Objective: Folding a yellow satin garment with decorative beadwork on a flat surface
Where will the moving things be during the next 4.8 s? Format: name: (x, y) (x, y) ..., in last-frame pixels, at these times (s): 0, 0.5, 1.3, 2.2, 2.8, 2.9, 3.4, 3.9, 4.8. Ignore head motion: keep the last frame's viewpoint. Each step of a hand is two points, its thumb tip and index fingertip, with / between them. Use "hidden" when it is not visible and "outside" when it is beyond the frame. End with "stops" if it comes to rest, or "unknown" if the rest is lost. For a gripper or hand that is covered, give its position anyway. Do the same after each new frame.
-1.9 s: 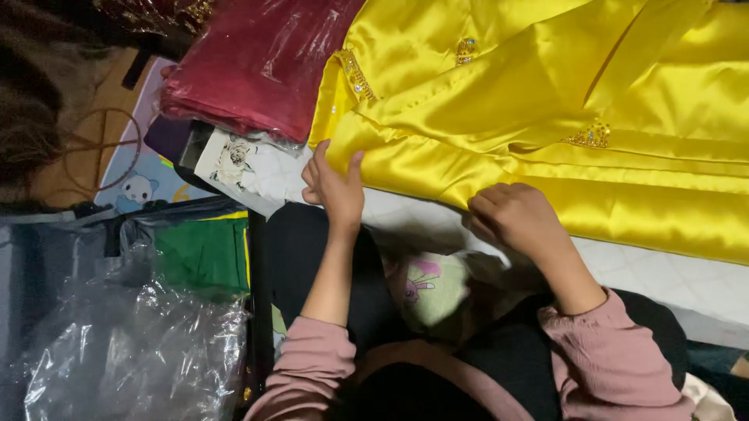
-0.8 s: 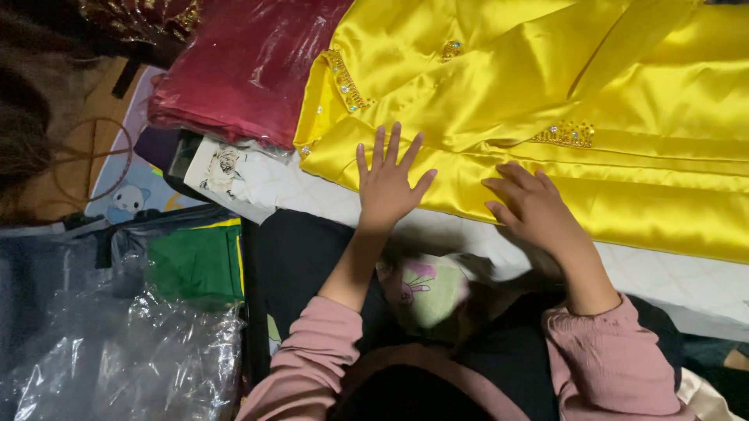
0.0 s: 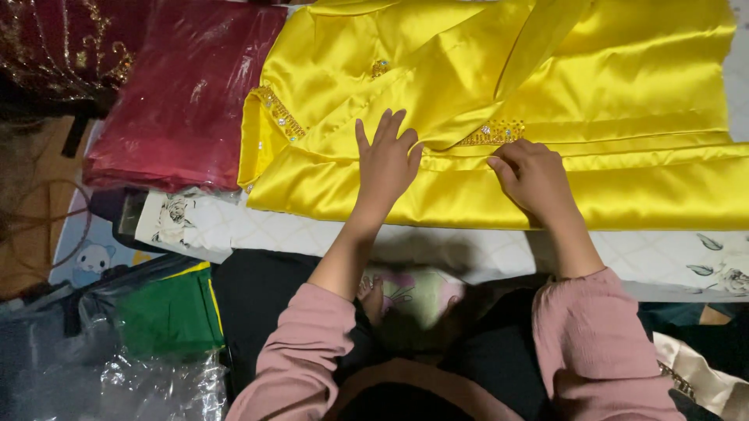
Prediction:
yellow satin beaded garment: (482, 96) (481, 100) (490, 99) (489, 129) (490, 130) (487, 131) (495, 127) (493, 131) (485, 121)
left hand: (421, 147)/(413, 145) (412, 126)/(403, 127) (449, 199)/(474, 179) (478, 192)/(485, 167) (476, 159)/(468, 155) (483, 162)/(470, 158) (536, 229)/(538, 181) (534, 237)/(541, 179) (428, 215)/(419, 175)
right hand: (490, 162)/(495, 161) (491, 135)/(500, 130) (491, 220)/(469, 170) (592, 185)/(590, 161) (600, 151)/(604, 150) (588, 154)/(592, 147) (597, 155)/(620, 128) (664, 165)/(687, 146) (505, 188)/(507, 152)

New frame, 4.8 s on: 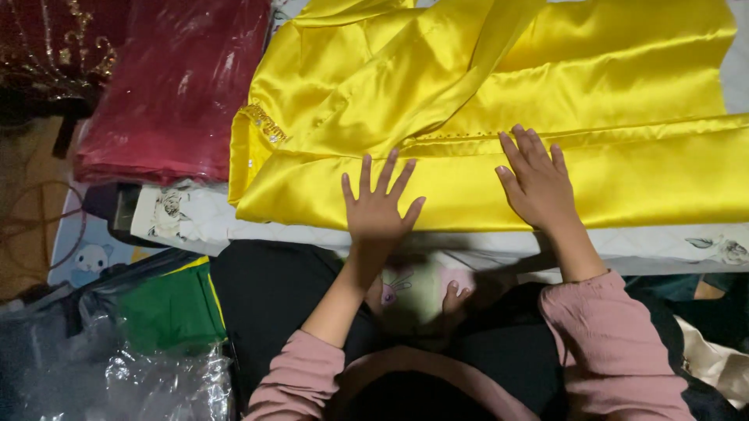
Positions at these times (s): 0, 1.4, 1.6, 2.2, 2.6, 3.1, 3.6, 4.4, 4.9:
yellow satin beaded garment: (477, 103) (464, 106) (464, 106) (473, 120) (471, 125) (474, 129) (471, 119) stops
left hand: (424, 200)/(414, 161) (362, 199)/(333, 170) (396, 188)/(386, 153) (420, 208)/(406, 147) (421, 206)/(410, 154) (419, 209)/(407, 154) (420, 202)/(406, 168) (415, 175)/(408, 164) (444, 139)/(455, 137)
right hand: (500, 170)/(501, 135) (400, 207)/(386, 178) (421, 169)/(419, 151) (449, 105)/(453, 106) (467, 95)/(464, 100) (454, 100)/(466, 87) (569, 108)/(541, 67) (670, 150)/(653, 133) (642, 118)/(641, 123)

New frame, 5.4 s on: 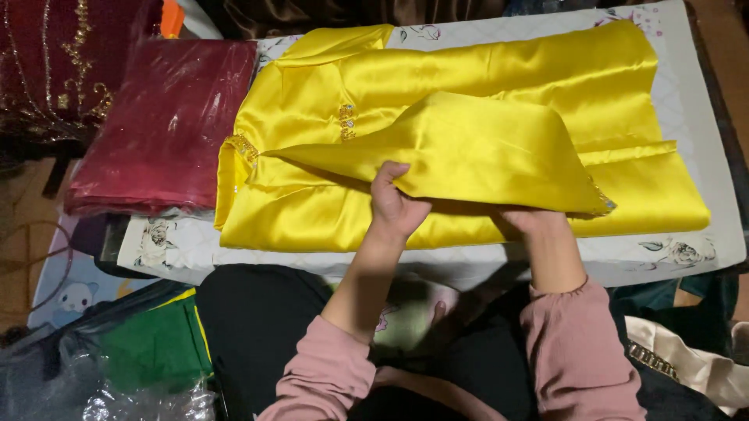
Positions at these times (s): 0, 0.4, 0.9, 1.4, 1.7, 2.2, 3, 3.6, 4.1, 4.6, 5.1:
left hand: (409, 168)/(415, 143) (423, 189)/(426, 175) (423, 207)/(422, 187) (424, 215)/(435, 202) (359, 172)/(382, 171) (392, 226)/(390, 257) (374, 216)/(358, 192) (356, 218)/(316, 186) (377, 199)/(353, 162) (439, 227)/(443, 188) (452, 205)/(452, 171)
right hand: (584, 153)/(565, 131) (625, 154)/(588, 121) (615, 182)/(604, 164) (619, 188)/(667, 170) (613, 187)/(640, 169) (596, 161)/(648, 130) (454, 211)/(447, 183) (451, 205)/(460, 168) (467, 177)/(487, 140) (456, 213)/(470, 183) (453, 193)/(462, 162)

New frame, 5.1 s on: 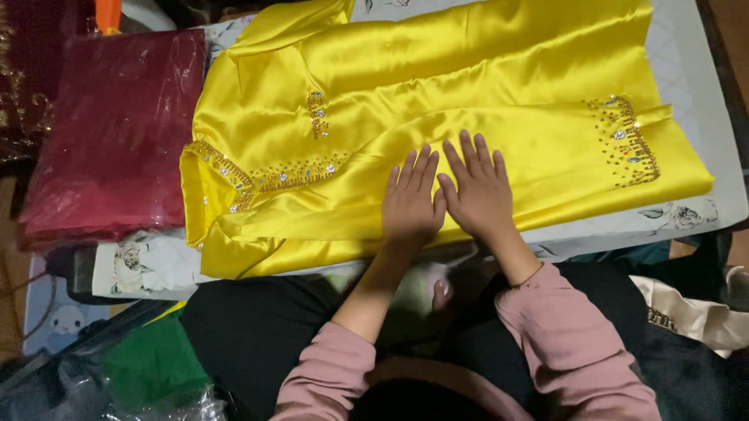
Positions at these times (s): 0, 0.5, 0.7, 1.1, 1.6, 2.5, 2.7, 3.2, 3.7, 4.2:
left hand: (441, 190)/(437, 154) (453, 198)/(434, 154) (457, 208)/(448, 157) (470, 221)/(462, 164) (484, 164)/(486, 148) (454, 158)/(436, 131) (483, 159)/(487, 125) (492, 165)/(490, 130) (508, 176)/(510, 139) (513, 183)/(511, 141)
right hand: (441, 179)/(446, 143) (539, 158)/(566, 126) (476, 178)/(492, 134) (514, 185)/(523, 153) (562, 106)/(557, 98) (532, 122)/(555, 98) (488, 152)/(493, 119) (537, 143)/(568, 115) (499, 169)/(506, 128) (504, 178)/(512, 132)

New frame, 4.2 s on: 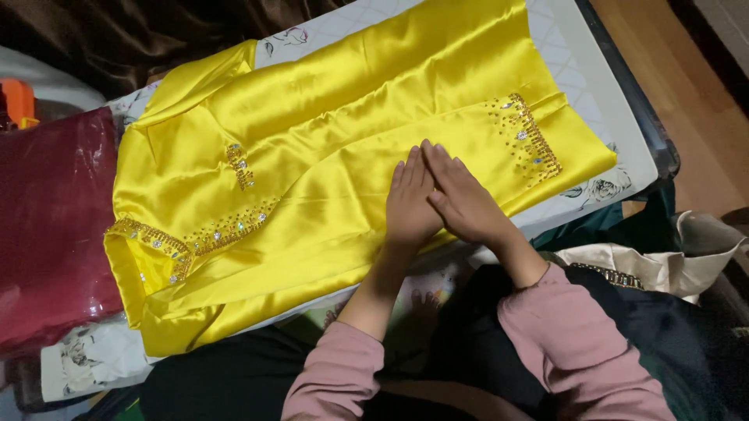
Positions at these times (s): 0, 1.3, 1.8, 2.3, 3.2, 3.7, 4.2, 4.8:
left hand: (446, 193)/(435, 153) (453, 203)/(431, 153) (457, 202)/(436, 153) (381, 210)/(351, 177) (328, 256)/(299, 226) (297, 236)/(263, 214) (307, 256)/(274, 231) (329, 245)/(308, 217)
right hand: (429, 195)/(428, 148) (418, 160)/(425, 130) (437, 151)/(448, 115) (448, 169)/(446, 138) (405, 197)/(406, 161) (321, 240)/(302, 201) (358, 198)/(355, 167) (325, 211)/(324, 178)

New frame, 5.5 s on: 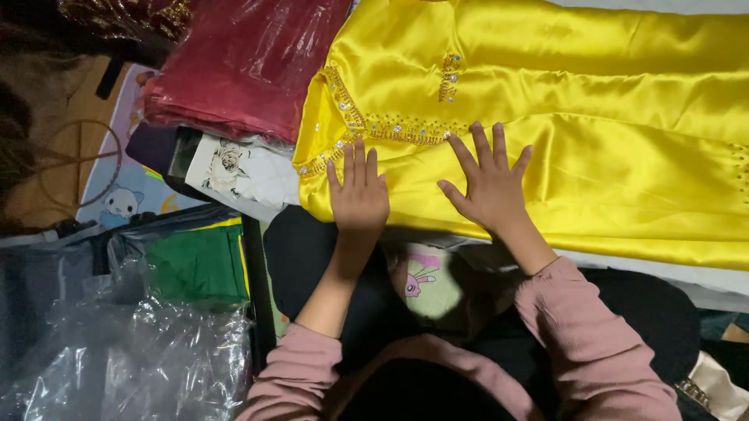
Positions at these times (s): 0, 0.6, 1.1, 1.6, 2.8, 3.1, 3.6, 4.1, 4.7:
left hand: (384, 175)/(372, 150) (362, 180)/(356, 150) (439, 183)/(438, 148) (490, 197)/(495, 154) (381, 139)/(368, 98) (402, 142)/(366, 104) (403, 145)/(364, 109) (400, 147)/(370, 108) (396, 143)/(367, 106)
right hand: (441, 182)/(451, 136) (452, 177)/(459, 135) (494, 186)/(503, 150) (524, 196)/(527, 160) (374, 103)/(357, 82) (359, 95)/(345, 79) (335, 72)/(324, 52) (348, 74)/(340, 58) (402, 44)/(393, 41)

